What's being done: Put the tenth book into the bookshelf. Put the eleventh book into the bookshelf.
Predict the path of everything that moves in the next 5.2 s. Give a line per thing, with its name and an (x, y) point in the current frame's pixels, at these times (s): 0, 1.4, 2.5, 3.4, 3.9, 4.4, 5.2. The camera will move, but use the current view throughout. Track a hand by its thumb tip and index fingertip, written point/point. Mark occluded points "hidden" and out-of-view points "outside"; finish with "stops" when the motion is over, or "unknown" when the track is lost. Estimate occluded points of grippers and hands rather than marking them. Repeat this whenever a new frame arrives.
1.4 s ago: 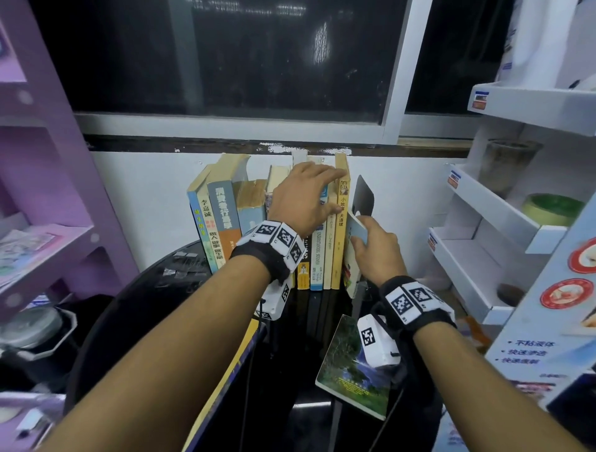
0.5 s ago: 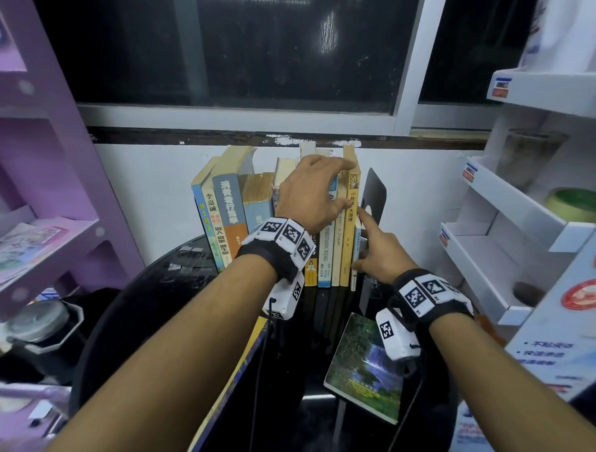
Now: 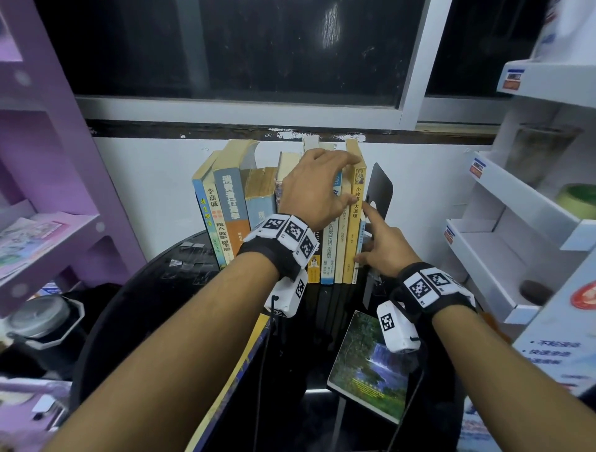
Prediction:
small green book with waterfall cover: (371, 366) (371, 366) (371, 363) (362, 349) (359, 306) (390, 285) (381, 254)
left hand: (356, 195)/(356, 156) (355, 200)/(354, 157) (355, 344)/(342, 312) (362, 328)/(352, 308) (351, 286)/(342, 277) (362, 220)/(353, 186) (380, 206)/(371, 150)
right hand: (353, 257)/(357, 201) (356, 259)/(367, 204) (379, 374)/(386, 327) (374, 352)/(381, 308) (374, 283)/(372, 272) (399, 263)/(397, 250) (385, 239)/(385, 223)

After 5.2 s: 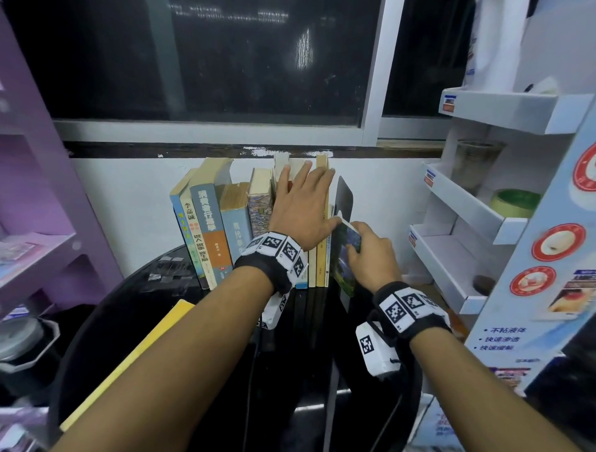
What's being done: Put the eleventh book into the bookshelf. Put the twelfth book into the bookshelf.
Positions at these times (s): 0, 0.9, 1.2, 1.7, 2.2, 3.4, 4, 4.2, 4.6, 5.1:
small green book with waterfall cover: (346, 256) (332, 258) (332, 255) (330, 255) (331, 253) (326, 260) stops
yellow book with dark blue spine: (130, 362) (130, 362) (130, 362) (130, 362) (130, 362) (170, 388) (172, 386) (172, 389) (171, 383) (182, 344)
left hand: (341, 213)/(331, 165) (328, 220)/(319, 173) (327, 220)/(317, 173) (326, 221)/(318, 172) (310, 217)/(316, 178) (192, 339)/(178, 304) (185, 356)/(173, 301) (186, 358)/(182, 307) (185, 349)/(172, 304) (194, 317)/(177, 276)
right hand: (348, 242)/(348, 228) (326, 255)/(327, 218) (326, 257)/(325, 219) (328, 258)/(327, 220) (328, 258)/(329, 220) (208, 343)/(242, 328) (209, 367)/(243, 336) (208, 370)/(241, 338) (219, 358)/(230, 324) (231, 308)/(241, 276)

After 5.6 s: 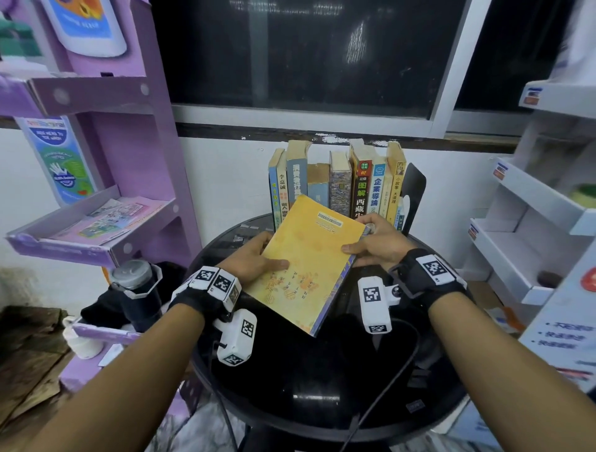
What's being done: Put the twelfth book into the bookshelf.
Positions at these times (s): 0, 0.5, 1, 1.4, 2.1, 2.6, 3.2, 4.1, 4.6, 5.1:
yellow book with dark blue spine: (305, 264) (318, 256) (320, 256) (326, 253) (472, 208) (490, 158) (455, 151) (427, 175) (417, 190) (414, 193)
left hand: (288, 263)/(281, 248) (300, 245)/(296, 239) (308, 238)/(297, 247) (323, 234)/(314, 250) (367, 174)/(369, 173) (408, 183)/(398, 143) (420, 211)/(407, 156) (404, 217)/(396, 157) stops
right hand: (344, 252)/(352, 228) (347, 245)/(357, 211) (337, 312)/(319, 255) (348, 275)/(327, 241) (467, 182)/(475, 140) (495, 135)/(516, 96) (461, 139)/(481, 110) (431, 158)/(446, 134) (416, 175)/(426, 152) (409, 185)/(416, 163)

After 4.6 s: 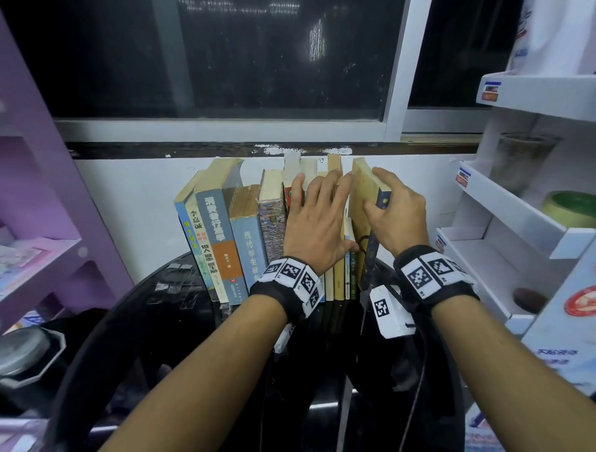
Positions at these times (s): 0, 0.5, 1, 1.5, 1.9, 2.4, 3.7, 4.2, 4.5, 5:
yellow book with dark blue spine: (366, 222) (364, 224) (363, 223) (360, 235) (358, 237) (361, 236) (367, 237) (362, 237) (363, 236) (356, 226)
left hand: (357, 248)/(340, 177) (354, 251)/(344, 173) (351, 248)/(342, 174) (350, 241)/(342, 176) (349, 241)/(346, 176) (293, 204)/(278, 158) (228, 232)/(214, 207) (223, 231)/(207, 208) (222, 232)/(206, 204) (210, 202)/(201, 172)
right hand: (367, 196)/(376, 167) (360, 208)/(366, 180) (355, 219)/(362, 184) (361, 213)/(361, 183) (360, 207)/(362, 187) (351, 213)/(359, 188) (346, 243)/(362, 210) (340, 241)/(356, 203) (342, 240)/(361, 200) (287, 230)/(285, 179)

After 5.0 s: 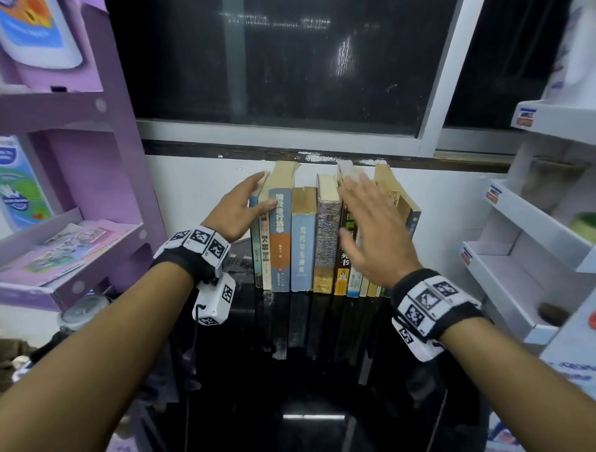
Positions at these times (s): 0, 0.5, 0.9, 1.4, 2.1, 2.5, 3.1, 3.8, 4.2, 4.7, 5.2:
left hand: (274, 197)/(266, 172) (279, 203)/(277, 170) (279, 205)/(279, 171) (278, 205)/(279, 175) (305, 213)/(302, 178) (310, 224)/(309, 197) (308, 225)/(306, 205) (365, 221)/(360, 177) (363, 221)/(360, 180) (370, 221)/(366, 179) (391, 223)/(391, 180)
right hand: (340, 226)/(343, 182) (282, 295)/(258, 262) (270, 291)/(250, 258) (271, 290)/(249, 257) (305, 293)/(283, 262) (310, 292)/(288, 259) (314, 296)/(289, 259) (347, 294)/(324, 260) (345, 296)/(323, 260) (355, 296)/(330, 261) (366, 300)/(341, 265)

